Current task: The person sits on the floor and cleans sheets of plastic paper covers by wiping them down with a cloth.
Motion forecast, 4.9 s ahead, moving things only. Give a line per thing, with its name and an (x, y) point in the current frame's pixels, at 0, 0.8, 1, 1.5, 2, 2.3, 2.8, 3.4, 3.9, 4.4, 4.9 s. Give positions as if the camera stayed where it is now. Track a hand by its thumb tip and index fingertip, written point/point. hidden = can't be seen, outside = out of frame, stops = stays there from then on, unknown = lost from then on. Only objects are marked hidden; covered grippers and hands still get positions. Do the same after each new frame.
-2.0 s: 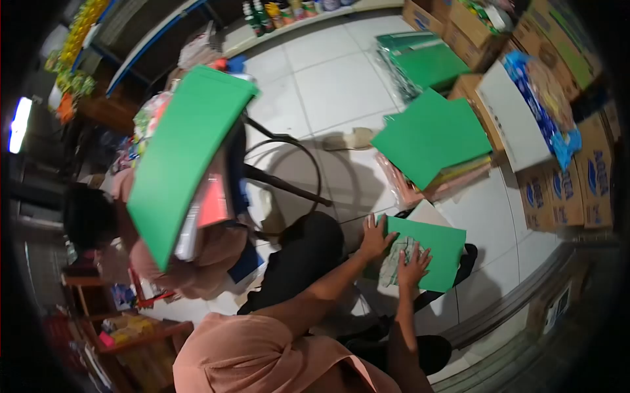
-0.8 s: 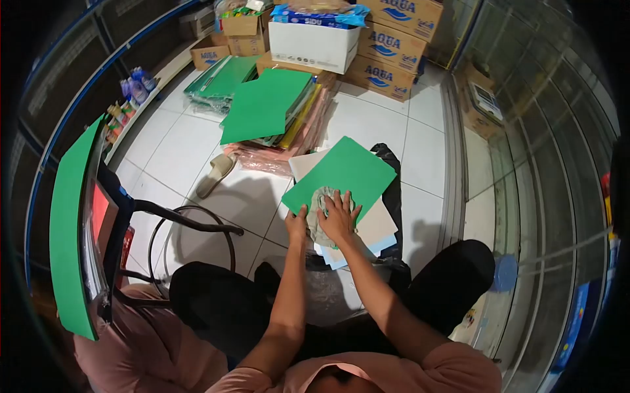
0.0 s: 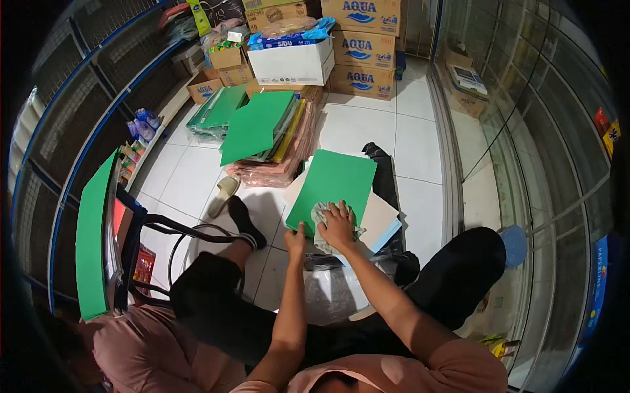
gray checked cloth: (329, 225) (329, 229) (329, 229) (323, 227) (324, 218) (323, 224) (325, 225) (343, 185) (337, 169) (344, 215) (351, 203)
left hand: (303, 225)/(300, 228) (302, 221)/(306, 227) (300, 219)/(304, 225) (301, 219)/(304, 225) (286, 219)/(300, 218) (271, 214)/(297, 213) (302, 199)/(306, 217) (309, 214)/(303, 217) (310, 216)/(303, 215) (305, 214)/(303, 215) (301, 213)/(301, 213)
right hand: (321, 223)/(325, 212) (322, 232)/(324, 218) (322, 232)/(323, 218) (319, 226)/(318, 215) (314, 215)/(320, 204) (313, 227)/(317, 214) (316, 226)/(318, 214) (336, 181)/(340, 171) (329, 163)/(333, 153) (334, 218)/(339, 202) (342, 200)/(346, 187)

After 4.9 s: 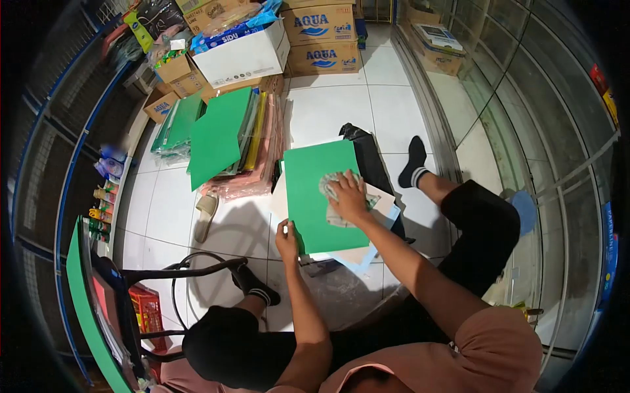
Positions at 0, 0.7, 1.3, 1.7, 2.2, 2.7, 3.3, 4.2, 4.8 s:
gray checked cloth: (340, 198) (322, 240) (311, 205) (329, 161) (331, 156) (317, 223) (319, 194) (310, 217) (296, 200)
right hand: (329, 197)/(330, 182) (314, 243)/(311, 225) (300, 208)/(296, 193) (317, 160)/(320, 148) (318, 154)/(319, 142) (311, 226)/(306, 208) (310, 197)/(308, 180) (304, 221)/(296, 204) (287, 207)/(280, 194)

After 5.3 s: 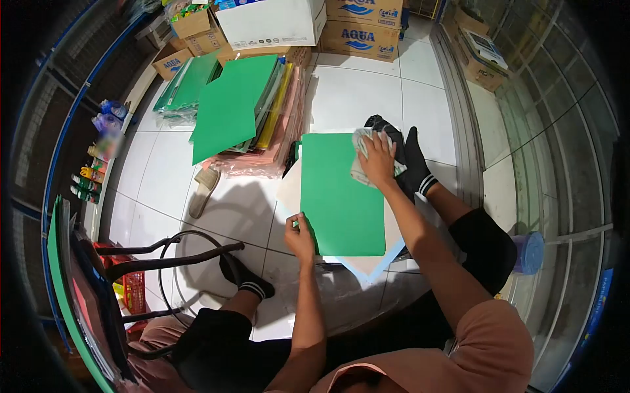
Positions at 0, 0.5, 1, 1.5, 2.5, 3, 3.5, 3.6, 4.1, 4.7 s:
gray checked cloth: (371, 157) (333, 232) (319, 201) (361, 198) (355, 214) (393, 182) (345, 221) (341, 225) (365, 202) (351, 218)
green cover sheet: (342, 195) (342, 192) (343, 194) (343, 194) (341, 193) (333, 151) (344, 205) (344, 206) (352, 212) (337, 209)
left hand: (301, 216)/(301, 221) (293, 217)/(301, 217) (282, 219)/(301, 217) (309, 217)/(304, 224) (295, 214)/(285, 207) (309, 228)/(315, 203) (358, 261)/(357, 251) (361, 262)/(357, 251) (367, 260)/(359, 247) (308, 238)/(281, 233)
right hand: (359, 152)/(365, 138) (320, 237)/(319, 217) (304, 202)/(305, 184) (349, 198)/(352, 180) (346, 220)/(345, 201) (394, 175)/(402, 161) (343, 217)/(339, 203) (333, 230)/(325, 218) (354, 208)/(350, 192) (343, 227)/(338, 210)

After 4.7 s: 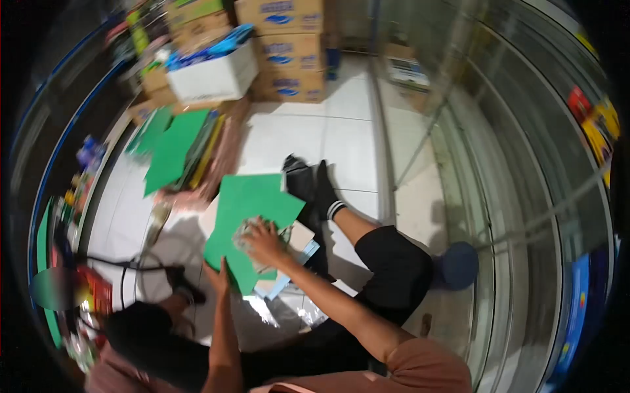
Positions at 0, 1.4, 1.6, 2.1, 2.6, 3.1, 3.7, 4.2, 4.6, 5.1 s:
gray checked cloth: (257, 243) (246, 231) stops
green cover sheet: (252, 237) (253, 227) (253, 228) (253, 229) (253, 227) (254, 228) (254, 215) (256, 216) (256, 220) (253, 227)
sliding glass cabinet door: (482, 192) (530, 193) (532, 189) (541, 214) (534, 278) (549, 280) (549, 280) (549, 280) (549, 280) (533, 208)
left hand: (225, 260)/(207, 255) (221, 249)/(206, 245) (221, 250)/(206, 246) (221, 249)/(206, 245) (222, 249)/(207, 247) (220, 247)/(207, 245) (221, 243)/(210, 241) (220, 243)/(209, 239) (222, 244)/(211, 242) (220, 249)/(208, 247)
right hand: (248, 249)/(242, 235) (451, 49)/(455, 46) (449, 52)/(452, 47) (477, 88)/(479, 79) (543, 254)/(550, 222) unknown

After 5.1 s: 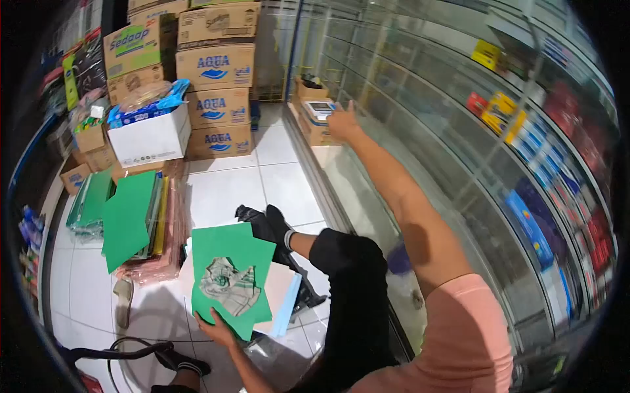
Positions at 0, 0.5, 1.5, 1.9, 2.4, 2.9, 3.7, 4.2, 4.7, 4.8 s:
sliding glass cabinet door: (458, 187) (444, 173) (416, 160) (406, 168) (411, 149) stops
flat brown cardboard piece: hidden hidden (314, 367) (314, 367) (314, 367) (314, 367) (316, 363) (316, 353) (320, 342) (315, 342)
left hand: (211, 310)/(195, 312) (210, 312)/(196, 313) outside outside outside outside outside outside stops
right hand: (328, 127)/(334, 121) (342, 103)/(346, 100) (356, 117)/(359, 115) (353, 122)/(357, 111) (306, 357)/(311, 352) (309, 361)/(319, 360) (303, 355)/(315, 353) (291, 346)/(303, 343) (282, 342)/(292, 337) (279, 343)/(289, 337)

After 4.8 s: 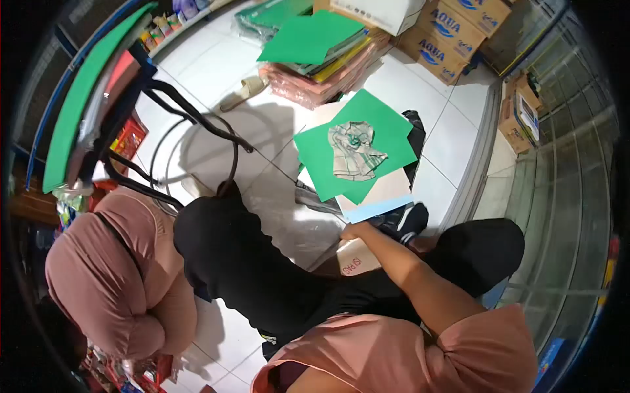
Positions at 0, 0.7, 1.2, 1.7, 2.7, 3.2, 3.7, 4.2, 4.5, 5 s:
gray checked cloth: (354, 149) (349, 153) (340, 152) (331, 154) (325, 143) (322, 151) stops
left hand: (248, 306)/(245, 306) (221, 308)/(218, 311) (343, 147)/(332, 132) (314, 177)/(296, 165) stops
right hand: (331, 230)/(342, 234) (343, 134)/(347, 126) (334, 159)/(341, 141) (328, 159)/(333, 143) (320, 150)/(323, 135) (315, 159)/(319, 144) stops

